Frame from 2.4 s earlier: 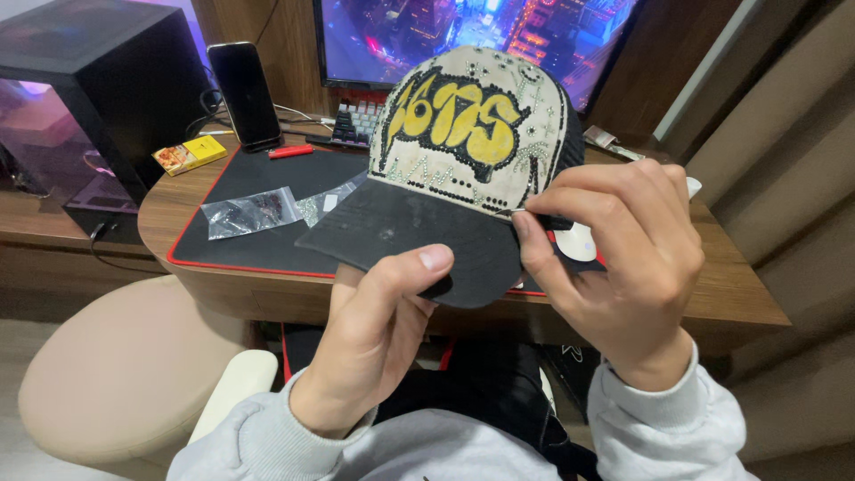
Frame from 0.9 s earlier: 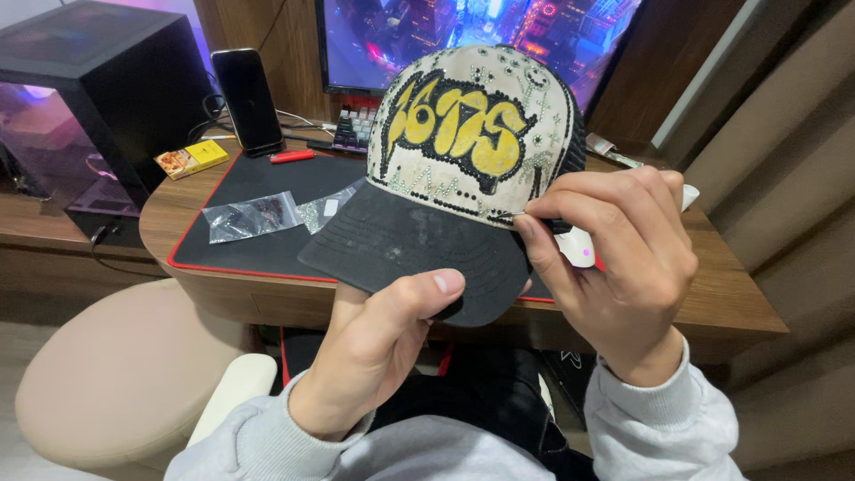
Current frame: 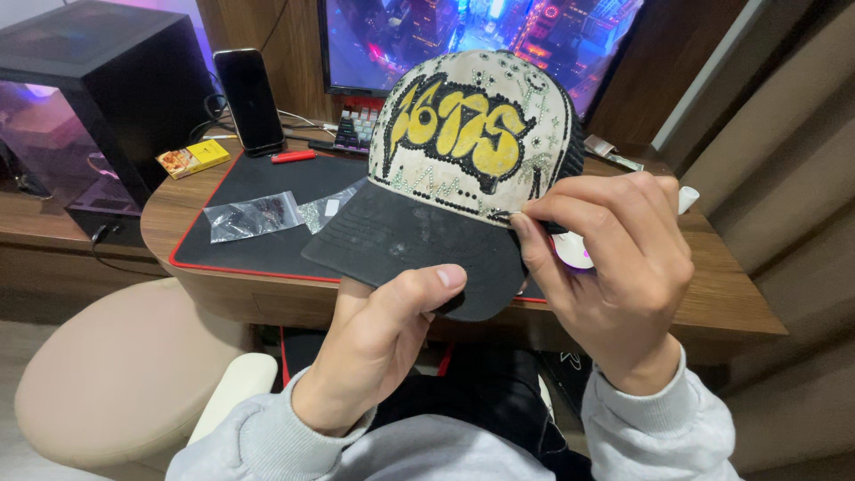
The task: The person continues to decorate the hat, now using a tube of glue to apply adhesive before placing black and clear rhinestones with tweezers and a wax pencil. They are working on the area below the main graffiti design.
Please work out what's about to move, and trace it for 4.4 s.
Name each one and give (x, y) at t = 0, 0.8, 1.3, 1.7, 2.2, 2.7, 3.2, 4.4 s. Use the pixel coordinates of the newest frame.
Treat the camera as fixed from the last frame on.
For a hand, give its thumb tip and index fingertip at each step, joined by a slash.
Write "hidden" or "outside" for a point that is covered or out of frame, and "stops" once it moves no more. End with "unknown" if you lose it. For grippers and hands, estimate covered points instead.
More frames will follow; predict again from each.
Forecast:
metal tweezers: hidden (579, 269) (587, 307) (580, 320) (554, 266) (530, 216) hidden hidden
left hand: (452, 275)/(452, 217) (449, 271)/(450, 220) (460, 277)/(455, 219) (465, 279)/(458, 214) (434, 244)/(442, 189) (444, 255)/(453, 200) (439, 254)/(446, 199) (447, 261)/(459, 209)
right hand: (520, 205)/(533, 210) (517, 215)/(528, 217) (508, 221)/(522, 217) (508, 223)/(505, 214) (624, 231)/(627, 172) (529, 211)/(532, 204) (553, 245)/(649, 206) (523, 208)/(532, 208)

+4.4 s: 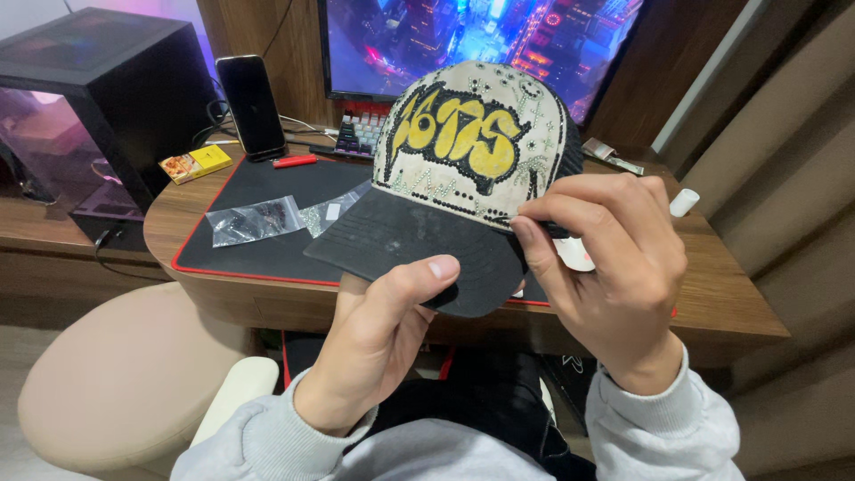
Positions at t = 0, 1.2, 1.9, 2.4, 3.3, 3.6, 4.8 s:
black and cream graffiti cap: (450, 184) (446, 187) (433, 174) (336, 120) (373, 138) (380, 140) (387, 149)
left hand: (447, 263)/(458, 212) (465, 276)/(459, 214) (445, 260)/(430, 208) (332, 171)/(353, 157) (371, 186)/(378, 186) (378, 189)/(381, 182) (391, 197)/(385, 163)
right hand: (521, 210)/(530, 210) (507, 216)/(529, 223) (529, 240)/(561, 230) (466, 246)/(472, 245) (478, 239)/(485, 242) (491, 244)/(482, 241) (475, 244)/(485, 238)

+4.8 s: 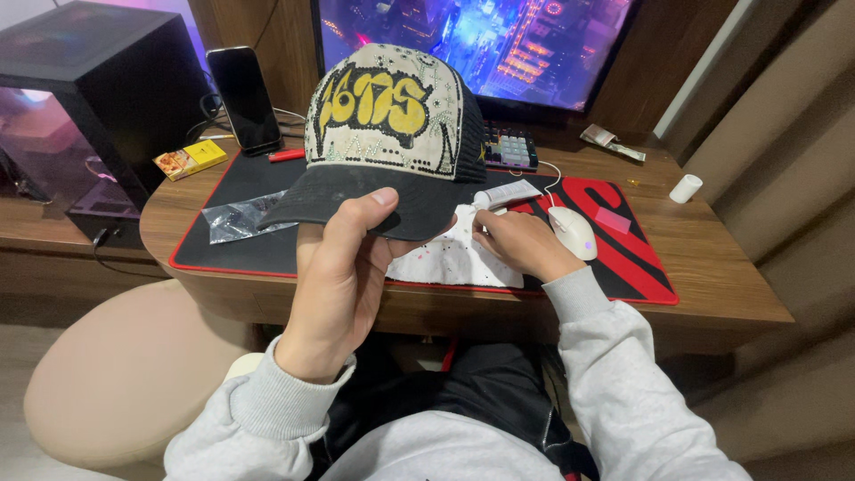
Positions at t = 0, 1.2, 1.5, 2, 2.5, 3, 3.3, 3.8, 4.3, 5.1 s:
black and cream graffiti cap: (382, 144) (444, 185) (443, 185) (435, 187) (430, 184) (432, 181) (430, 178) (428, 180) (423, 179) (432, 183)
left hand: (387, 195)/(380, 159) (468, 270)/(463, 210) (471, 276)/(459, 203) (486, 287)/(471, 222) (499, 296)/(486, 227) (480, 275)/(467, 212) (479, 274)/(467, 207) (482, 274)/(466, 207) (495, 285)/(478, 218) (468, 257)/(458, 212)
right hand: (476, 237)/(486, 231) (514, 214)/(535, 222) (513, 213)/(537, 221) (501, 220)/(529, 222) (499, 228)/(525, 229) (500, 216)/(524, 217) (500, 212)/(525, 215) (497, 210)/(521, 214) (490, 219)/(514, 217) (497, 224)/(519, 226)

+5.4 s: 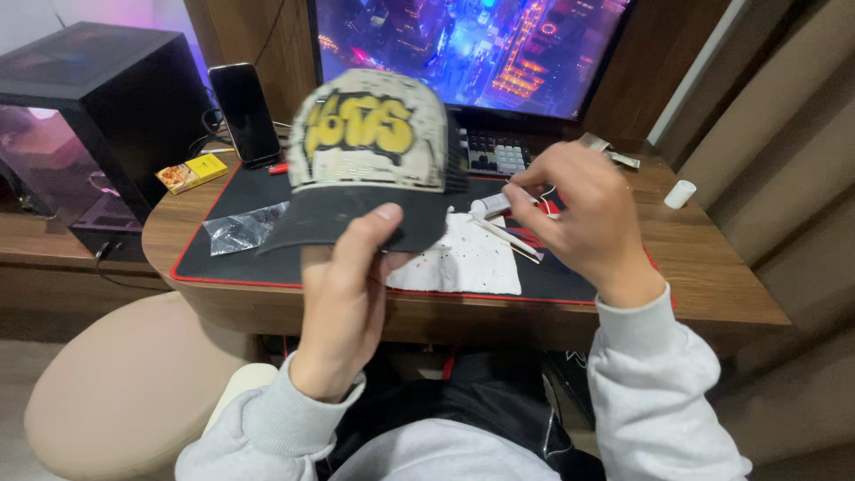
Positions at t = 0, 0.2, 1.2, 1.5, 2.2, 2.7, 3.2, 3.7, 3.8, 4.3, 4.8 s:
black and cream graffiti cap: (371, 163) (360, 161) (390, 169) (426, 189) (424, 193) (423, 195) (424, 196) (423, 200) (423, 203) (415, 206) (435, 211)
left hand: (389, 212)/(369, 172) (379, 206)/(363, 170) (401, 214)/(399, 193) (432, 239)/(440, 216) (438, 267)/(454, 231) (432, 269)/(432, 275) (442, 275)/(443, 256) (439, 271)/(440, 279) (443, 271)/(441, 262) (439, 257)/(435, 264) (446, 271)/(461, 255)
right hand: (507, 183)/(522, 192) (489, 229)/(497, 227) (520, 167)/(519, 155) (526, 187)/(532, 188) (496, 213)/(499, 210) (492, 215)/(495, 214) (481, 219)/(491, 217) (484, 218)/(490, 218) (481, 218)/(489, 220) (477, 222)/(486, 213) (558, 211)/(571, 189)

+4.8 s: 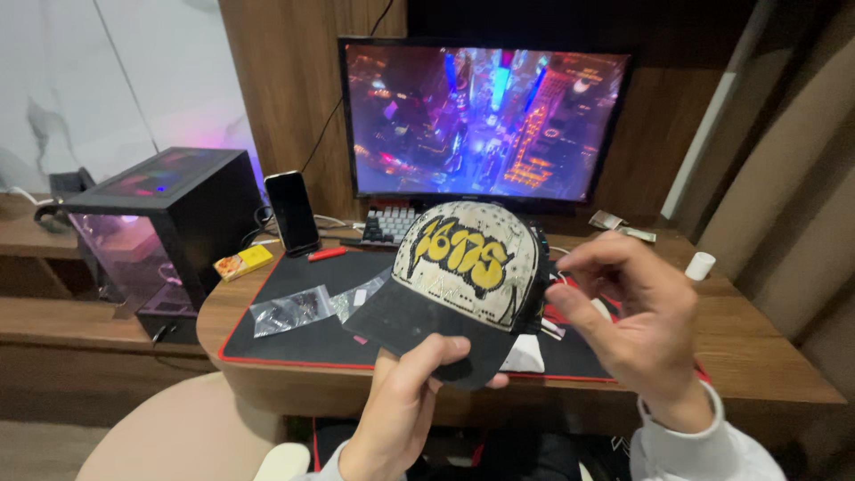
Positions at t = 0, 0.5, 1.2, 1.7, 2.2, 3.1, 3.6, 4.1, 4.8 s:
black and cream graffiti cap: (452, 290) (425, 282) (448, 293) (451, 289) (448, 287) (460, 304) (456, 294) (449, 289) (425, 271)
left hand: (462, 342)/(476, 328) (441, 315)/(436, 324) (394, 284)/(423, 267) (437, 306)/(441, 292) (436, 305)/(440, 287) (443, 312)/(442, 289) (436, 309)/(440, 281) (427, 303)/(441, 299) (445, 315)/(422, 278)
right hand: (554, 288)/(564, 269) (509, 270)/(515, 261) (511, 274)/(522, 282) (732, 272)/(800, 222) unknown

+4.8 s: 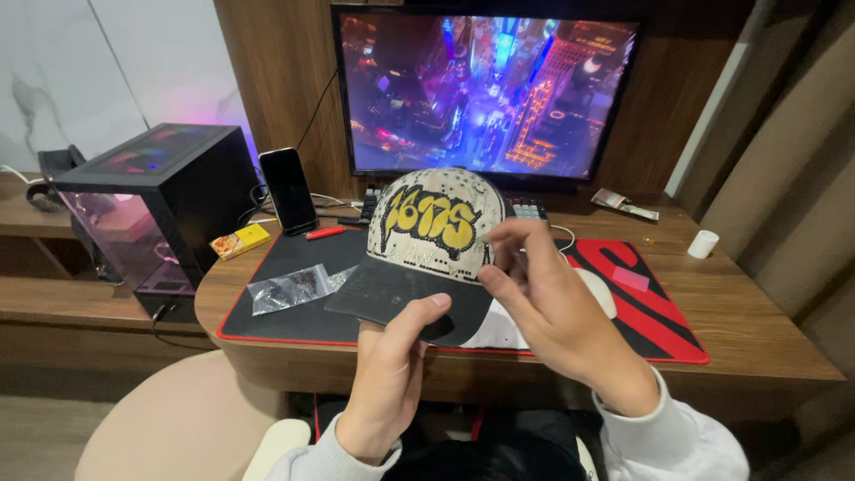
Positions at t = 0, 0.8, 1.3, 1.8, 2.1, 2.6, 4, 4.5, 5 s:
left hand: (446, 300)/(422, 261) (477, 328)/(450, 261) (444, 318)/(428, 274) (441, 312)/(433, 301) (441, 312)/(436, 295) (442, 302)/(420, 310) (433, 288)/(415, 240) (455, 301)/(437, 249) (441, 295)/(425, 241)
right hand: (492, 265)/(497, 248) (492, 284)/(496, 282) (499, 281)/(503, 278) (495, 276)/(500, 276) (495, 274)/(498, 274) (488, 271)/(496, 271) (483, 285)/(498, 283) (479, 293)/(498, 301) (484, 290)/(500, 286)

